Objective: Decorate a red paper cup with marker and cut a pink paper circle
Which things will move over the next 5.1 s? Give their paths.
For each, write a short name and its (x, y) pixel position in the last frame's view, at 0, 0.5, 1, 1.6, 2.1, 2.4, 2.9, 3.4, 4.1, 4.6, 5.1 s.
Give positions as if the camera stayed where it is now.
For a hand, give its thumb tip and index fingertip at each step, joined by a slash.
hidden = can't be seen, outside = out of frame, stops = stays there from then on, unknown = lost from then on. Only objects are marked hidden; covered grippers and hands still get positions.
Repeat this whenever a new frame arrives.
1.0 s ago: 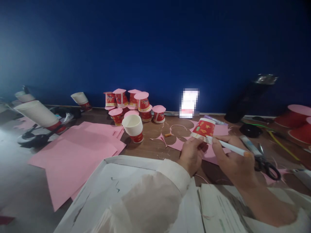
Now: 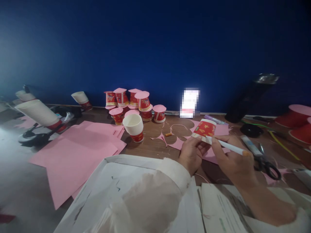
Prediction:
white marker with orange end: (226, 146) (226, 146) (227, 146) (227, 146) (224, 145) (223, 146) (243, 145) (236, 146) (231, 146) (228, 145) (226, 145)
right hand: (214, 139)/(213, 139) (214, 139)/(213, 140) (215, 139)/(214, 141) (214, 139)/(214, 140) (213, 140)/(212, 141) (210, 141)/(210, 141) (228, 135)/(225, 130) (221, 138)/(219, 134) (217, 139)/(216, 137) (215, 140)/(214, 140) (214, 140)/(212, 139)

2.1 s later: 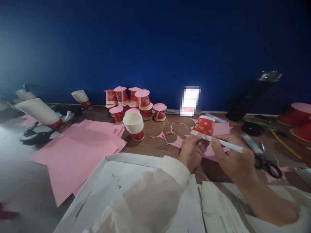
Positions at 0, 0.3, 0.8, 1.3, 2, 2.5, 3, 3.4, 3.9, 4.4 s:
red paper cup with gold pattern: (204, 127) (204, 126) (202, 126) (204, 124) (208, 124) (207, 124) (207, 124) (208, 123) (206, 125) (215, 128)
white marker with orange end: (225, 144) (224, 144) (244, 144) (238, 144) (232, 144) (229, 143) (227, 144) (227, 144) (240, 140) (234, 140)
left hand: (203, 133)/(201, 133) (203, 133)/(201, 133) (201, 132)/(200, 131) (203, 133)/(202, 132) (207, 133)/(205, 133) (207, 134)/(206, 133) (207, 134)/(205, 133) (207, 134)/(205, 133) (203, 133)/(203, 133) (214, 139)/(213, 139)
right hand: (214, 139)/(213, 139) (211, 139)/(211, 139) (229, 133)/(226, 128) (222, 136)/(220, 132) (218, 138)/(217, 136) (216, 138)/(214, 138) (215, 138)/(213, 138) (215, 138)/(214, 138) (229, 132)/(230, 124) (221, 129)/(215, 130)

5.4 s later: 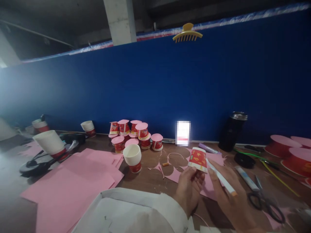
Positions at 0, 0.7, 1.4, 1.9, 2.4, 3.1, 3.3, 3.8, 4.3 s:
right hand: (213, 177)/(206, 167) (210, 173)/(210, 169) (210, 174)/(206, 169) (211, 176)/(205, 170) (208, 174)/(204, 171) (208, 172)/(208, 173) stops

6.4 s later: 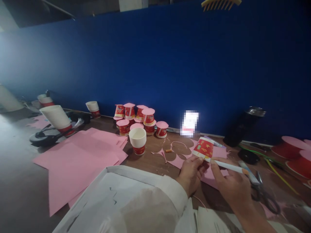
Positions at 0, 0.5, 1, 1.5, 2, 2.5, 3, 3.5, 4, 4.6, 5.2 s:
red paper cup with gold pattern: (204, 149) (204, 149) (204, 149) (204, 148) (205, 149) (205, 149) (205, 148) (205, 149) (204, 148) (212, 151) (210, 150)
white marker with orange end: (227, 166) (228, 165) (227, 164) (227, 164) (232, 166) (229, 165) (228, 165) (228, 166) (237, 167) (233, 168) (230, 167)
left hand: (207, 158)/(205, 156) (208, 158)/(206, 156) (208, 158)/(206, 157) (208, 157)/(206, 157) (207, 158)/(207, 157) (208, 157)/(207, 157) (208, 158)/(207, 157) (209, 158)/(207, 157) (205, 155)/(204, 155) (212, 161)/(213, 160) (209, 158)/(209, 160)
right hand: (212, 161)/(212, 161) (213, 161)/(213, 159) (213, 162)/(214, 158) (213, 161)/(213, 157) (217, 160)/(217, 156) (213, 161)/(214, 158) (213, 161)/(213, 157) (213, 162)/(213, 157) (223, 158)/(222, 152) (216, 153)/(212, 155) (216, 153)/(211, 154)

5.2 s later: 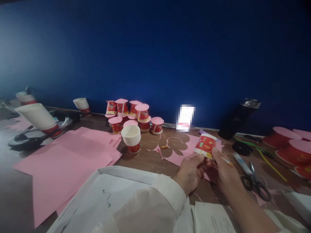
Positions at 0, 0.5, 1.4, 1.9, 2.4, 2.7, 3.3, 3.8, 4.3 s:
red paper cup with gold pattern: (206, 145) (200, 143) (201, 144) stops
right hand: (212, 148)/(207, 149) (215, 156)/(211, 149) (211, 155)/(210, 154) stops

